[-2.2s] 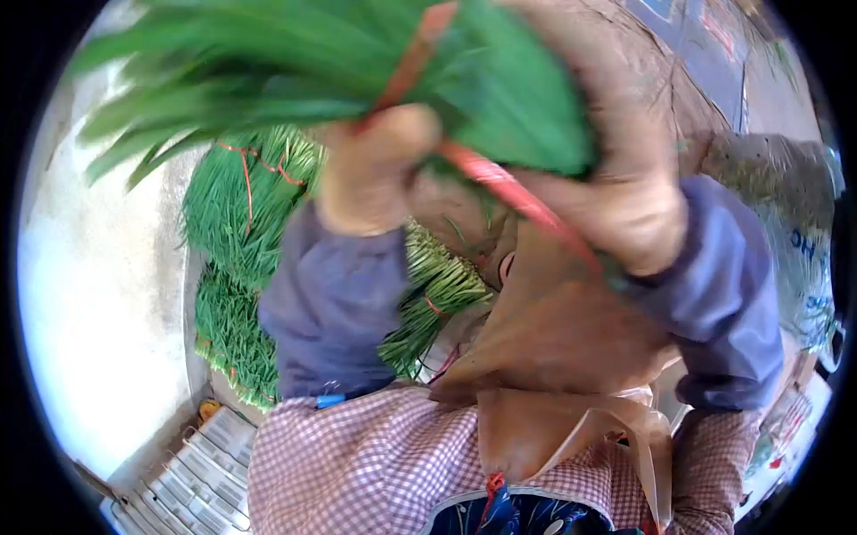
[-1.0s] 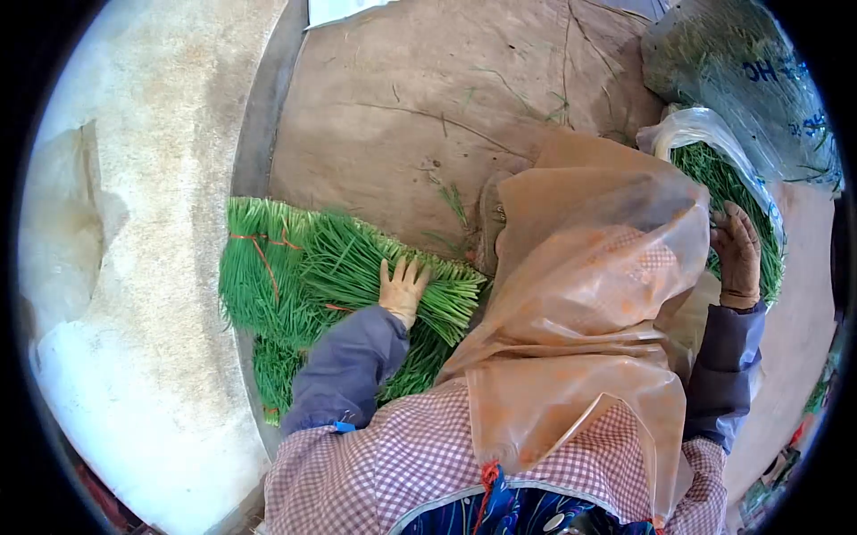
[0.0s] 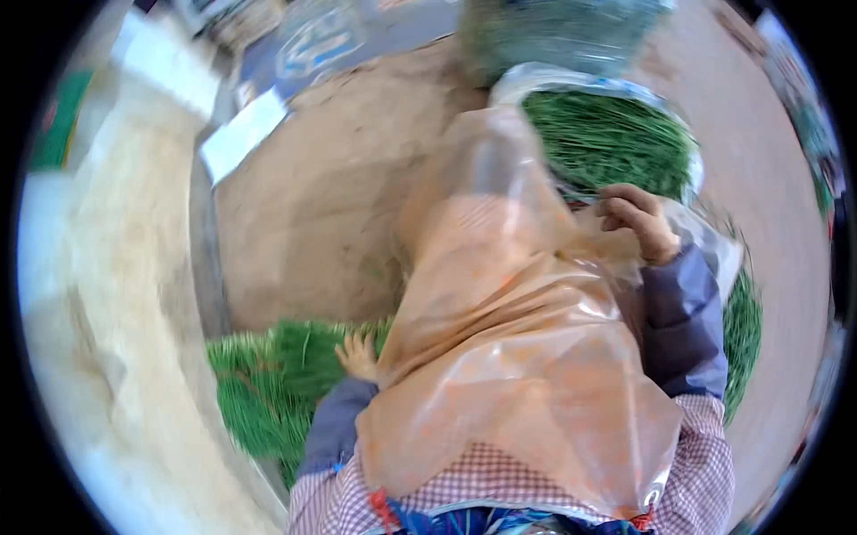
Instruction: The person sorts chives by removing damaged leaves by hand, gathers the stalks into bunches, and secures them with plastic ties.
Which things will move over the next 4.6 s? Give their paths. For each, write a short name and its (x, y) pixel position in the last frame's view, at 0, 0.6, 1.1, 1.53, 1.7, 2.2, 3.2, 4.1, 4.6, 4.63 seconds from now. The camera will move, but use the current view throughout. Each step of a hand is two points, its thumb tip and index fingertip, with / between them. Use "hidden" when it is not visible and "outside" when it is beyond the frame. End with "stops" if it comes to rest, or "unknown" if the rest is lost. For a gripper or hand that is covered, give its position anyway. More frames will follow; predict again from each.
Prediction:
untied bunch of chives: hidden hidden hidden hidden hidden hidden hidden (668, 123) (639, 121) (638, 121)
left hand: (387, 360)/(368, 333) (372, 312)/(361, 291) (583, 154)/(583, 156) (591, 179)/(580, 185) (604, 189)/(589, 191) (628, 167)/(621, 166) (665, 165)/(675, 130) (663, 133)/(665, 101) (635, 140)/(630, 128) (635, 144)/(632, 128)
right hand: (615, 201)/(602, 193) (632, 148)/(623, 144) (585, 213)/(579, 209) (594, 245)/(589, 248) (606, 249)/(597, 254) (646, 265)/(651, 255) (709, 241)/(709, 236) (690, 129)/(683, 130) (642, 118)/(663, 101) (642, 118)/(660, 102)

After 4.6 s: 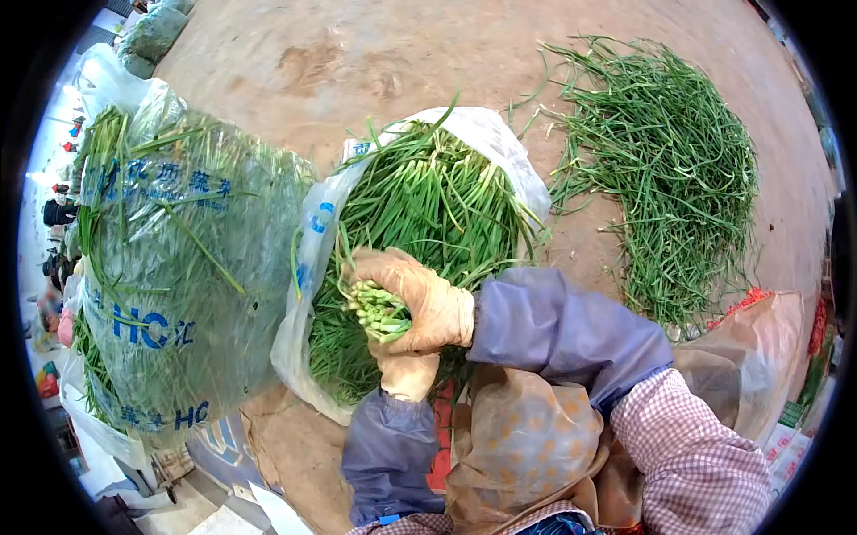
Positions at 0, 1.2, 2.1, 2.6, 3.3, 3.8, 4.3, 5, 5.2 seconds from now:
untied bunch of chives: (382, 317) outside (677, 472) (666, 447) (576, 382) (704, 386) (666, 471) (546, 477) (558, 470)
left hand: (419, 321)/(389, 290) outside (705, 497)/(684, 438) (703, 448)/(678, 410) (624, 347)/(601, 349) (697, 443)/(689, 375) outside/(580, 498) outside/(514, 511) outside/(510, 512)
right hand: (379, 335)/(352, 272) (712, 472)/(683, 450) (741, 349)/(720, 353) (701, 375)/(671, 367) (593, 329)/(572, 329) (723, 375)/(710, 343) (757, 407)/(750, 350) (643, 460)/(692, 405) (698, 396)/(688, 372)

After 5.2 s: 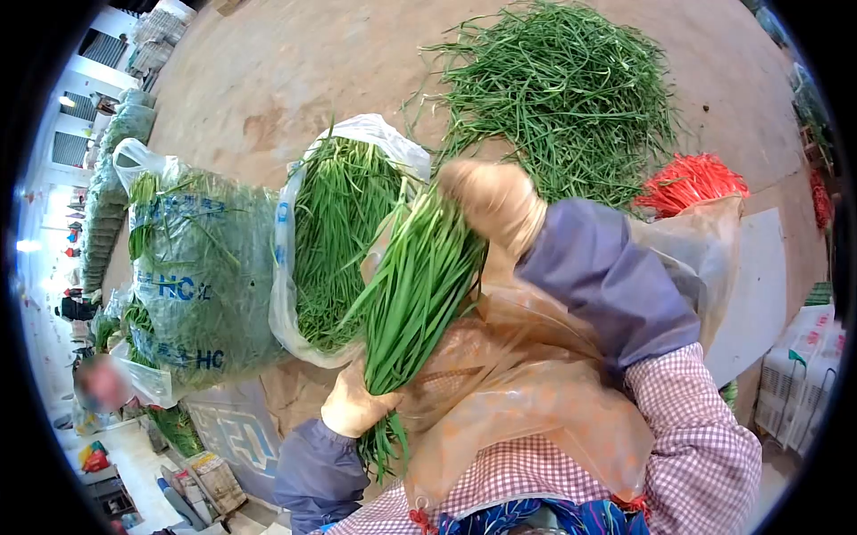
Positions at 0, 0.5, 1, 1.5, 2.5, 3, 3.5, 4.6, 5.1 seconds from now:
untied bunch of chives: (412, 301) (423, 296) (423, 297) (433, 315) (468, 325) (468, 322) (485, 345) (423, 310) (403, 315)
left hand: (403, 389)/(390, 349) (415, 385)/(396, 340) (413, 380)/(396, 334) (408, 389)/(384, 331) (410, 387)/(393, 333) (418, 384)/(396, 331) (408, 386)/(416, 340) (417, 413)/(422, 390) (401, 412)/(420, 388)
right hand: (444, 184)/(441, 178) (477, 231)/(483, 204) (489, 228)/(478, 213) (463, 286)/(454, 237) (592, 134)/(575, 137) (545, 210)/(534, 214) (525, 284)/(531, 271) (514, 292)/(488, 221) (542, 219)/(538, 195)

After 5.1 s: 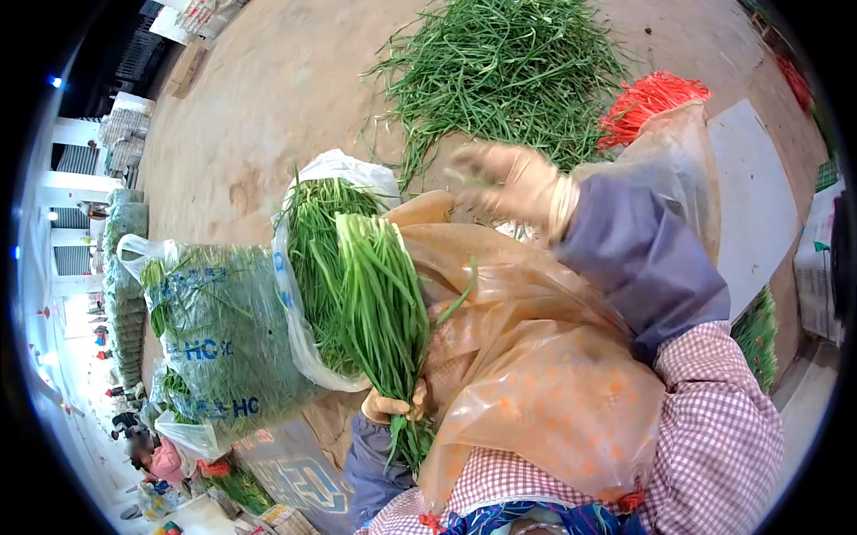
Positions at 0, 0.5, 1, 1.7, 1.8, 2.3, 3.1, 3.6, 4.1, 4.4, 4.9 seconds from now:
untied bunch of chives: (383, 318) (384, 314) (386, 314) (425, 313) (438, 317) (451, 343) (445, 327) (442, 352) (459, 301) (449, 303) (452, 306)
left hand: (401, 408)/(418, 383) (405, 409)/(422, 373) (410, 409)/(425, 383) (424, 390)/(384, 344) (446, 395)/(401, 350) (381, 344)/(347, 260) (472, 338)/(428, 281) (455, 354)/(434, 300) (443, 340)/(448, 279) (440, 329)/(456, 277) (435, 308)/(462, 281)
right hand: (463, 192)/(457, 172) (398, 267)/(384, 222) (478, 125)/(477, 121) (447, 193)/(405, 204) (452, 196)/(407, 207) (450, 194)/(401, 241) (482, 238)/(448, 239) (451, 241)/(428, 240) (501, 175)/(470, 175) (470, 284)/(450, 249) (460, 277)/(447, 264)

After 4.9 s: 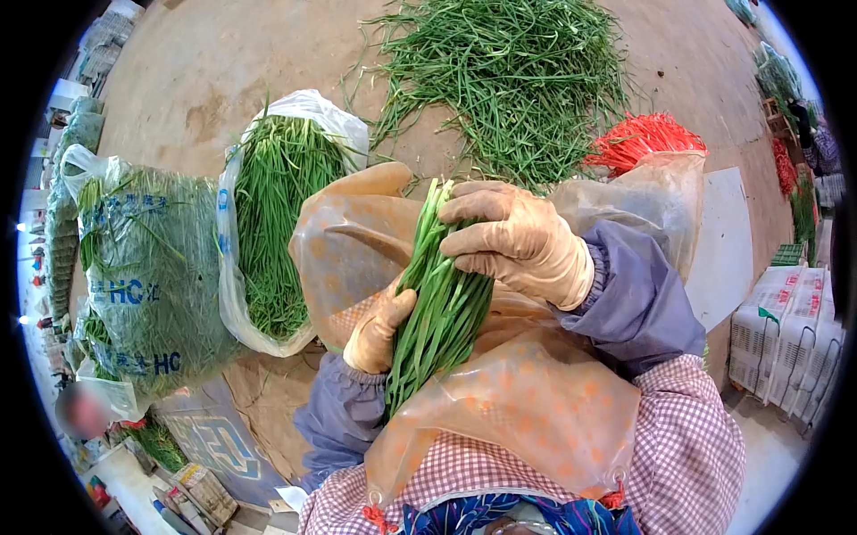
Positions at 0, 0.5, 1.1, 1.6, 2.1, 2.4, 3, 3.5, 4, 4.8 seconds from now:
untied bunch of chives: (439, 294) (448, 292) (444, 297) (437, 307) (451, 299) (451, 289) (424, 289) (419, 286) (414, 287) (407, 289)
left hand: (419, 293)/(444, 266) (437, 311)/(439, 264) (426, 301)/(444, 271) (427, 300)/(447, 265) (444, 324)/(449, 263) (429, 320)/(442, 269) (396, 309)/(419, 291) (376, 307)/(392, 303) (368, 312)/(393, 305) (363, 317)/(386, 308)
right hand: (461, 266)/(453, 248) (487, 186)/(480, 189) (471, 232)/(464, 210) (449, 289)/(436, 265) (451, 192)/(447, 193) (558, 107)/(557, 92) (468, 329)/(473, 311) (482, 320)/(477, 311) (537, 284)/(524, 233) (630, 179)/(605, 169)

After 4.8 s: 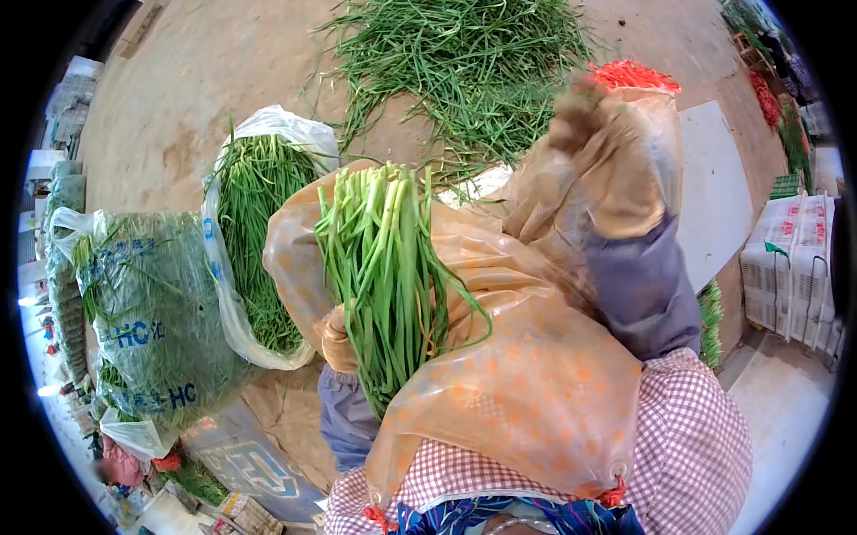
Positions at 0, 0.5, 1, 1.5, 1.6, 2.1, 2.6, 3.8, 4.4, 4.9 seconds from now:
untied bunch of chives: (383, 278) (379, 280) (386, 277) (387, 278) (387, 278) (393, 274) (395, 265) (415, 267) (412, 269) (407, 267)
left hand: (344, 314)/(365, 300) (335, 320)/(358, 299) (335, 308)/(370, 289) (341, 313)/(377, 300) (347, 313)/(379, 299) (374, 313)/(384, 277) (390, 313)/(376, 241) (425, 285)/(406, 239) (417, 288)/(407, 241) (393, 302)/(399, 237)
right hand: (581, 117)/(552, 113) (431, 228)/(410, 199) (410, 253)/(401, 220) (487, 226)/(477, 233) (532, 179)/(518, 195) (474, 209)/(436, 179) (417, 193)/(386, 176) (445, 180)/(435, 165) (442, 240)/(443, 231) (503, 177)/(464, 160)

